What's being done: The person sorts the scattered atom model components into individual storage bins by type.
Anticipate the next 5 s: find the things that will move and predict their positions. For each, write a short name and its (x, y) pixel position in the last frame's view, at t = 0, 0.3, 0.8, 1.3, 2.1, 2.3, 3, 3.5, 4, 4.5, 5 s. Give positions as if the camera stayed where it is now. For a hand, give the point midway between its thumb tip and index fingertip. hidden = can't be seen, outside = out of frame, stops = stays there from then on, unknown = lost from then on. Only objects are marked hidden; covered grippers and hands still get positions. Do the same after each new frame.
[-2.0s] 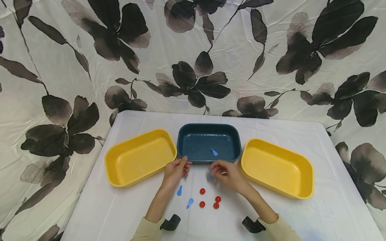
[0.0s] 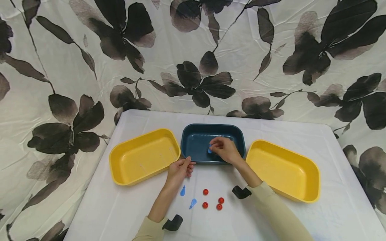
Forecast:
right hand: (205, 146) (203, 147) (203, 148) (204, 149) (202, 153) (200, 156) (195, 170) (190, 178) (183, 184) (180, 188) (179, 189)

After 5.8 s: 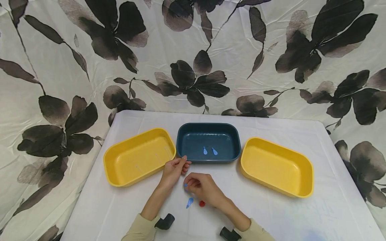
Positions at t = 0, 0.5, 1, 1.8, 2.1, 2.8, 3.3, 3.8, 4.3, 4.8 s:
blue teardrop model piece: (186, 187) (193, 177) (197, 164) (194, 150) (194, 150) (195, 152) stops
right hand: (181, 184) (187, 174) (191, 161) (187, 148) (188, 148) (189, 149) (190, 149) (191, 149) (193, 150) (192, 159)

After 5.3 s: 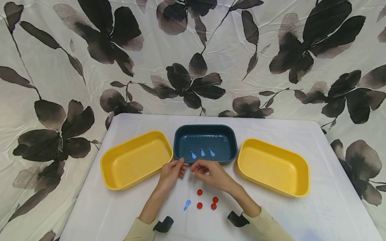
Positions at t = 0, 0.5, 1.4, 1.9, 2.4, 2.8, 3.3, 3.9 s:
blue teardrop model piece: (188, 204) (188, 204) (188, 204) hidden hidden hidden (189, 194) (194, 182)
right hand: (187, 172) (183, 185) (177, 204) (178, 207) (180, 207) (179, 204) (182, 197) (187, 181)

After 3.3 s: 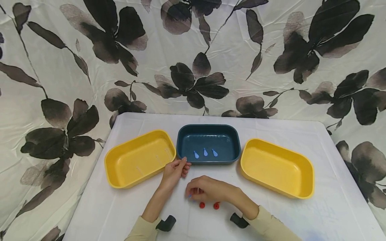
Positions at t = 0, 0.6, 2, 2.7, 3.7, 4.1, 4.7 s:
blue teardrop model piece: (192, 193) (196, 181) (211, 151) (216, 145) stops
right hand: (184, 196) (189, 181) (205, 150) (209, 143) (211, 143) (212, 143) (212, 147)

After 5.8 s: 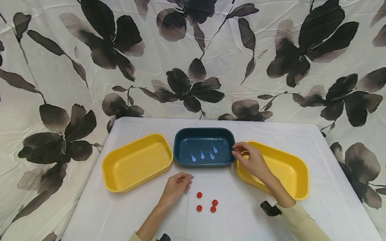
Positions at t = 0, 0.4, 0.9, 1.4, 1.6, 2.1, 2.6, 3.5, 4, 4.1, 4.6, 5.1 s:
left hand: (186, 176) (192, 181) (195, 186) (200, 190) (201, 192) (201, 192) (200, 187) (204, 177) (209, 168) (210, 166) (218, 159) (225, 156)
right hand: (227, 150) (239, 149) (253, 148) (268, 149) (273, 149) (285, 149) (291, 152) (291, 157) stops

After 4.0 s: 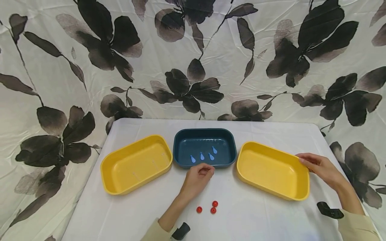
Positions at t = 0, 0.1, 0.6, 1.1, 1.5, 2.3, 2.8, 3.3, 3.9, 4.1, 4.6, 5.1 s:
left hand: (208, 169) (210, 167) (218, 160) (225, 157) (233, 155) (246, 158) (251, 163) (251, 171) (249, 174) (249, 174) (252, 171) (251, 170)

